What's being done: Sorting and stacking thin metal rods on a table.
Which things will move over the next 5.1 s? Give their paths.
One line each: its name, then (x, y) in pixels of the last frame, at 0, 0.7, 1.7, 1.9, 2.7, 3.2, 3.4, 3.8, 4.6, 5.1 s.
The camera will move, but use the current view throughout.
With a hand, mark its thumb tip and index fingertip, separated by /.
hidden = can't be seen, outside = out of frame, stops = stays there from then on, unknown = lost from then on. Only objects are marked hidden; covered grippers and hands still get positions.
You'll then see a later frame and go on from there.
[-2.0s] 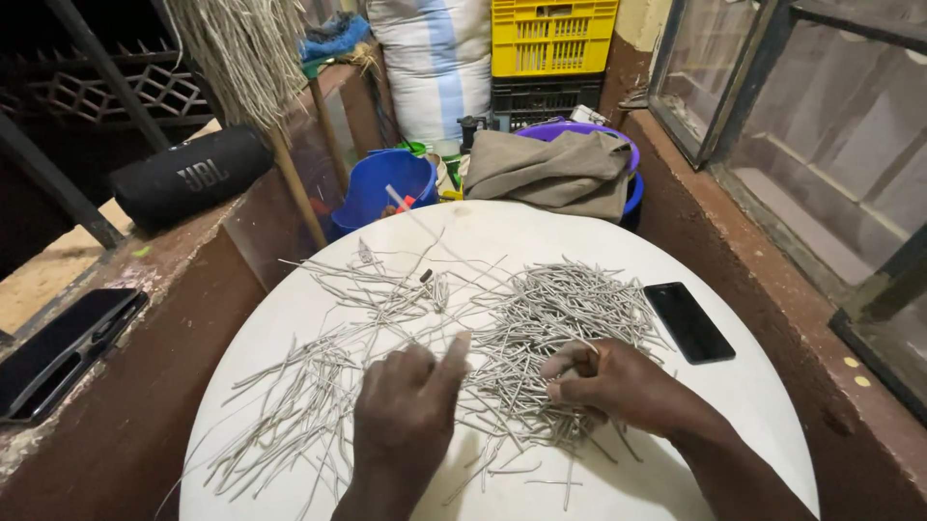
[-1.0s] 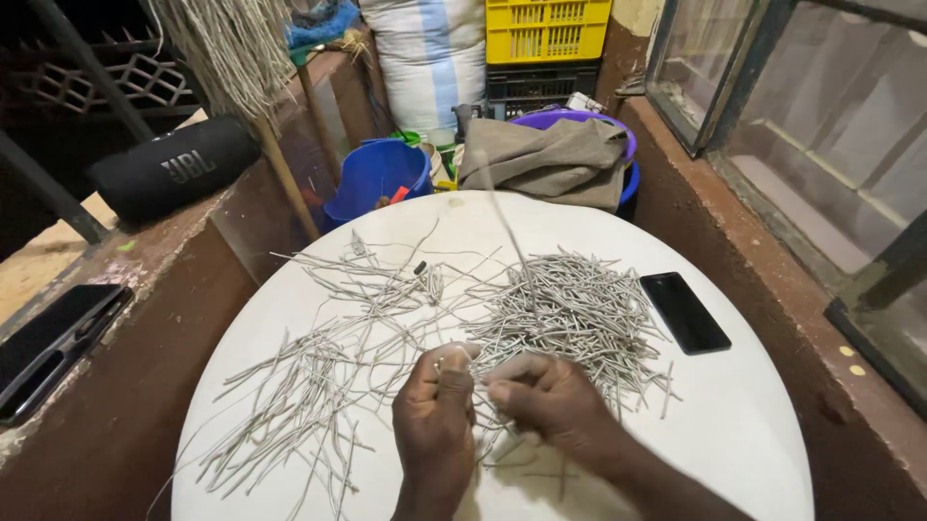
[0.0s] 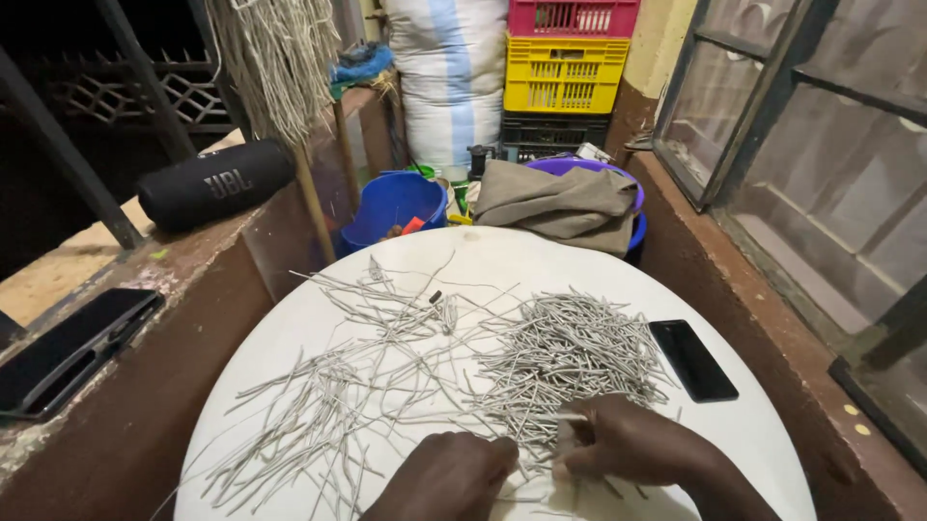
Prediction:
long thin grey metal rod: (562, 420) (550, 411) (530, 310) (521, 308) (524, 424) (483, 382) (489, 370) (528, 377) (514, 387) (486, 386)
left hand: (505, 458)/(484, 485) (500, 460)/(496, 465) (523, 435)/(542, 410) (528, 440)/(545, 423) (454, 442)/(468, 429) (431, 376)/(460, 384) (443, 369)/(469, 376) (464, 389)/(490, 406) (438, 393)/(459, 386) (427, 376)/(447, 371)
right hand: (559, 470)/(572, 464) (556, 446)/(572, 436) (571, 374)/(550, 404) (562, 382)/(538, 415) (524, 395)/(518, 379) (518, 387)/(506, 336) (528, 387)/(510, 340) (580, 388)/(551, 349) (566, 411)/(529, 376) (531, 420)/(503, 381)

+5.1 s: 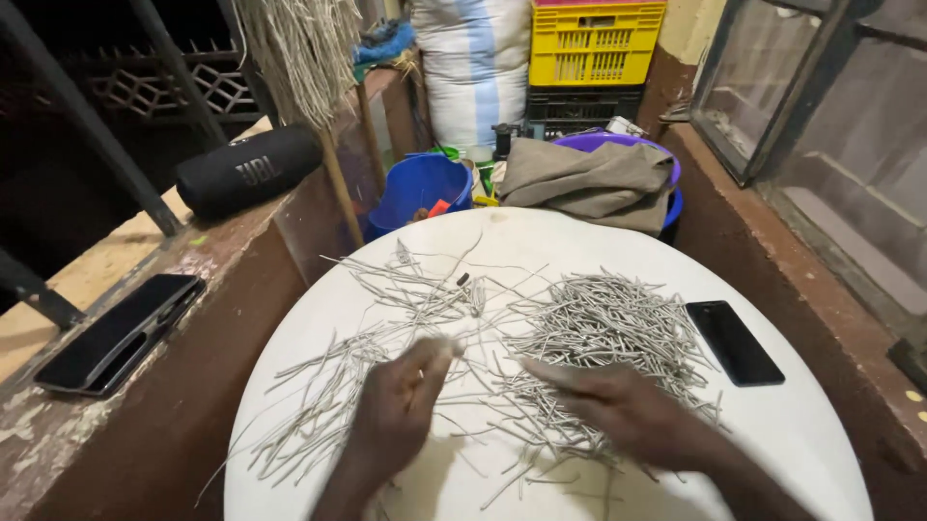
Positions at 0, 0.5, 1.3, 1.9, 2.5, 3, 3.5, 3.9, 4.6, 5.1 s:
long thin grey metal rod: (507, 369) (493, 381) (580, 408) (668, 440) (702, 439) (622, 406) (631, 408) (600, 429) (644, 408) (653, 384)
left hand: (447, 359)/(468, 354) (441, 357)/(467, 359) (476, 401)/(486, 408) (496, 428)/(508, 426) (513, 431)/(525, 411) (517, 402)/(527, 382) (525, 410)/(536, 393) (509, 390)/(537, 387) (555, 397)/(556, 348) (516, 382)/(518, 365)
right hand: (553, 402)/(524, 363) (516, 414)/(494, 368) (549, 389)/(526, 391) (541, 418)/(571, 434) (566, 421)/(606, 438) (554, 395)/(584, 421) (568, 400)/(597, 418) (564, 394)/(556, 397) (590, 393)/(561, 378) (605, 380)/(603, 385)

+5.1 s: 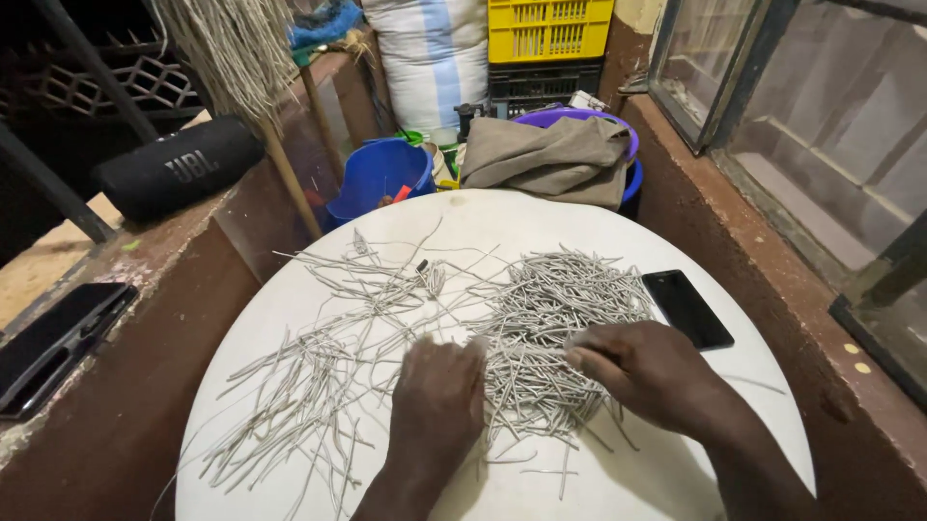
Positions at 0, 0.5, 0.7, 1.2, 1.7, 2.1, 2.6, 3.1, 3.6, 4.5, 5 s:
long thin grey metal rod: (616, 359) (559, 352) (495, 390) (544, 372) (499, 387) (550, 372) (640, 348) (587, 369) (547, 356) (494, 369) (521, 356)
left hand: (482, 366)/(483, 348) (455, 357)/(468, 347) (419, 341)/(441, 335) (466, 376)/(481, 371) (424, 365)/(452, 366) (449, 380)/(463, 368) (514, 379)/(509, 345) (511, 381)/(519, 350) (470, 372)/(470, 378) (441, 369)/(453, 363) (463, 367)/(473, 372)
right hand: (570, 358)/(570, 363) (533, 354)/(521, 356) (484, 381)/(476, 409) (523, 376)/(537, 392) (483, 381)/(498, 413) (514, 371)/(534, 391) (567, 333)/(576, 344) (551, 381)/(564, 390) (547, 356)/(573, 370) (513, 368)/(508, 399) (532, 358)/(531, 366)

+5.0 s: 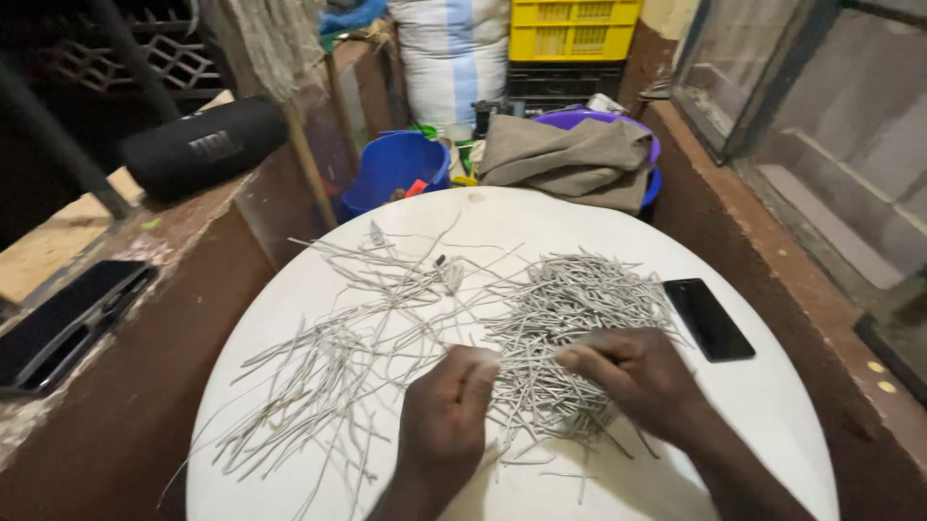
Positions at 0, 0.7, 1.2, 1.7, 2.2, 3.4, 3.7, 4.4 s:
long thin grey metal rod: (550, 359) (597, 356) (614, 333) (568, 367) (521, 378) (512, 371) (528, 378) (554, 362)
left hand: (493, 366)/(502, 373) (539, 369)/(540, 381) (556, 380)/(535, 328) (521, 379)/(528, 377) (496, 365)/(510, 363) (488, 368)/(503, 368) (498, 384)/(508, 382) (468, 368)/(479, 339)
right hand: (560, 361)/(557, 369) (609, 354)/(620, 367) (618, 346)/(592, 339) (571, 365)/(609, 396) (529, 370)/(550, 419) (521, 372)/(548, 426) (538, 373)/(557, 420) (572, 368)/(552, 377)

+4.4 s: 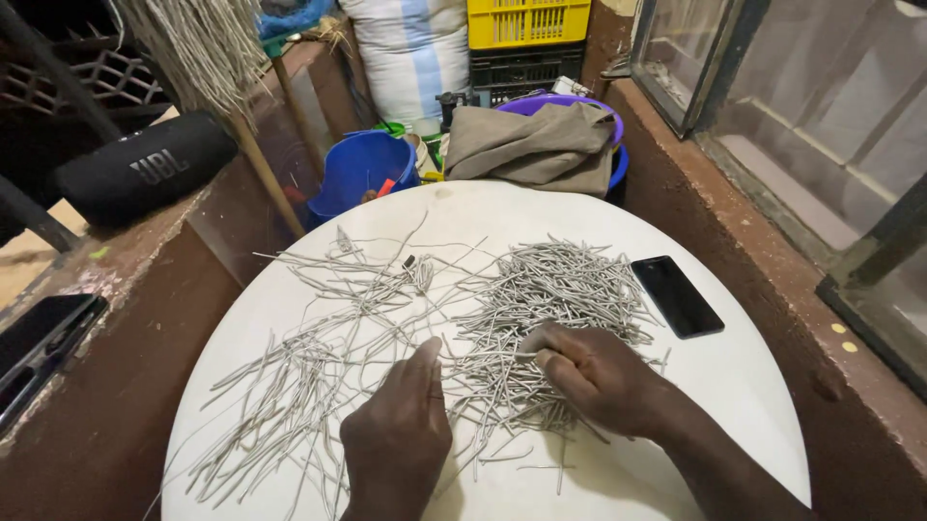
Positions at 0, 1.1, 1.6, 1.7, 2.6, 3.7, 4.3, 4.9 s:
long thin grey metal rod: (521, 355) (495, 374) (501, 384) (504, 387) (483, 375) (511, 419) (527, 406) (543, 303)
left hand: (434, 371)/(441, 341) (479, 385)/(479, 381) (470, 412)/(479, 406) (472, 414)/(480, 412) (466, 395)/(475, 400) (487, 434)/(489, 430) (500, 423)/(504, 428) (549, 323)/(533, 284)
right hand: (539, 359)/(522, 369) (507, 360)/(523, 395) (505, 384)/(532, 414) (510, 386)/(549, 406) (492, 379)/(509, 412) (511, 418)/(540, 431) (530, 411)/(553, 421) (554, 303)/(543, 291)

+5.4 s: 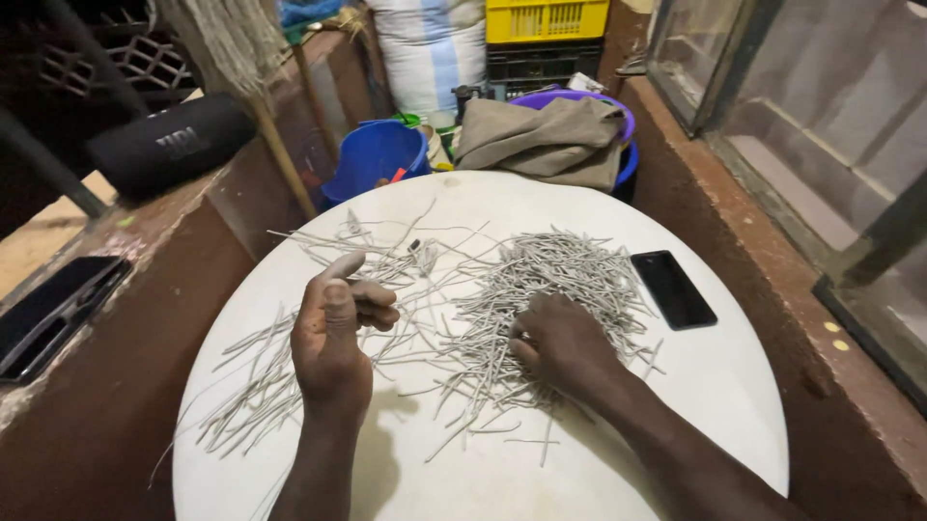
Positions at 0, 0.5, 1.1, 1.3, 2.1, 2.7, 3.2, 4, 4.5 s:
long bent grey metal rod: hidden (451, 261) (447, 121) (490, 60) (586, 246) (562, 307) (559, 304) (542, 304) (544, 325)
left hand: (333, 283)/(359, 256) (328, 299)/(329, 271) (410, 319)/(413, 273) (435, 327)/(465, 301) (476, 371)/(515, 378) (399, 313)/(489, 353) (444, 339)/(426, 394) (432, 345)/(457, 363) (418, 352)/(437, 396)
right hand: (507, 345)/(520, 332) (556, 287)/(547, 274) (584, 282)/(569, 267) (602, 264)/(583, 256) (531, 308)/(529, 269) (560, 309)/(554, 313) (571, 301)/(580, 314) (552, 299)/(612, 336) (548, 308)/(579, 349)

